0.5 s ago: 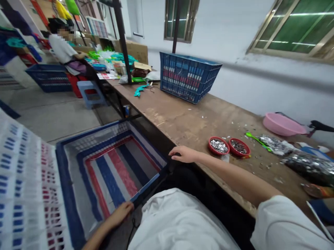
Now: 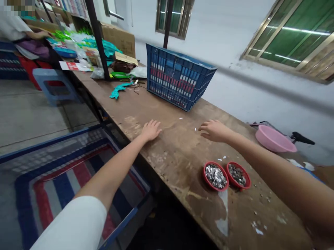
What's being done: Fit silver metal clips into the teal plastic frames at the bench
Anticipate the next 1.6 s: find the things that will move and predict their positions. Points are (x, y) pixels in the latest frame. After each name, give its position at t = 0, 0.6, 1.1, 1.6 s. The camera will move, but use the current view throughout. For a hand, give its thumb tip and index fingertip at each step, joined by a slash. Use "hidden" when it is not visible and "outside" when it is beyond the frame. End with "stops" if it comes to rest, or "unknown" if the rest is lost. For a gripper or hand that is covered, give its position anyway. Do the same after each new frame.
blue crate with striped liner and teal parts: (177, 78) (174, 74) (181, 75) (187, 80)
left hand: (160, 131)/(161, 126) (156, 131)/(154, 126) (156, 131)/(154, 127) (157, 128)/(156, 123)
right hand: (201, 135)/(198, 133) (199, 73)/(208, 61) (194, 73)/(200, 73) (202, 77)/(209, 82)

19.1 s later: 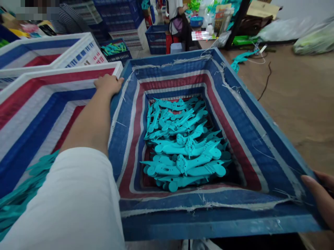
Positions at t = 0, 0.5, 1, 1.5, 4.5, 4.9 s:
blue crate with striped liner and teal parts: hidden hidden (191, 140) (184, 135) (174, 137) (174, 137)

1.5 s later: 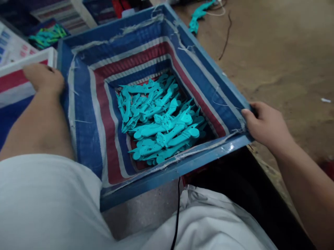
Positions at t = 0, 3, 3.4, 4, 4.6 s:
blue crate with striped liner and teal parts: (154, 111) (132, 111) stops
teal plastic frame: hidden hidden (187, 124) (45, 36) (56, 35)

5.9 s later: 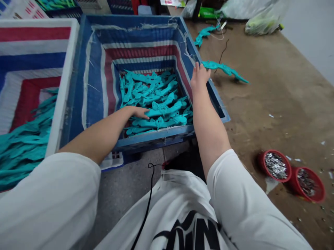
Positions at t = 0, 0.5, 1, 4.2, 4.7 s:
teal plastic frame: (223, 69) (233, 78) stops
teal plastic frame: hidden (143, 86) (78, 26) (252, 104) (252, 104)
teal plastic frame: hidden hidden hidden (147, 63) (212, 30)
teal plastic frame: hidden hidden hidden (145, 70) (82, 32)
right hand: (196, 58)/(192, 56) (165, 81)/(170, 67) (131, 75)/(142, 73) (135, 90)/(143, 75) (193, 42)/(181, 48)

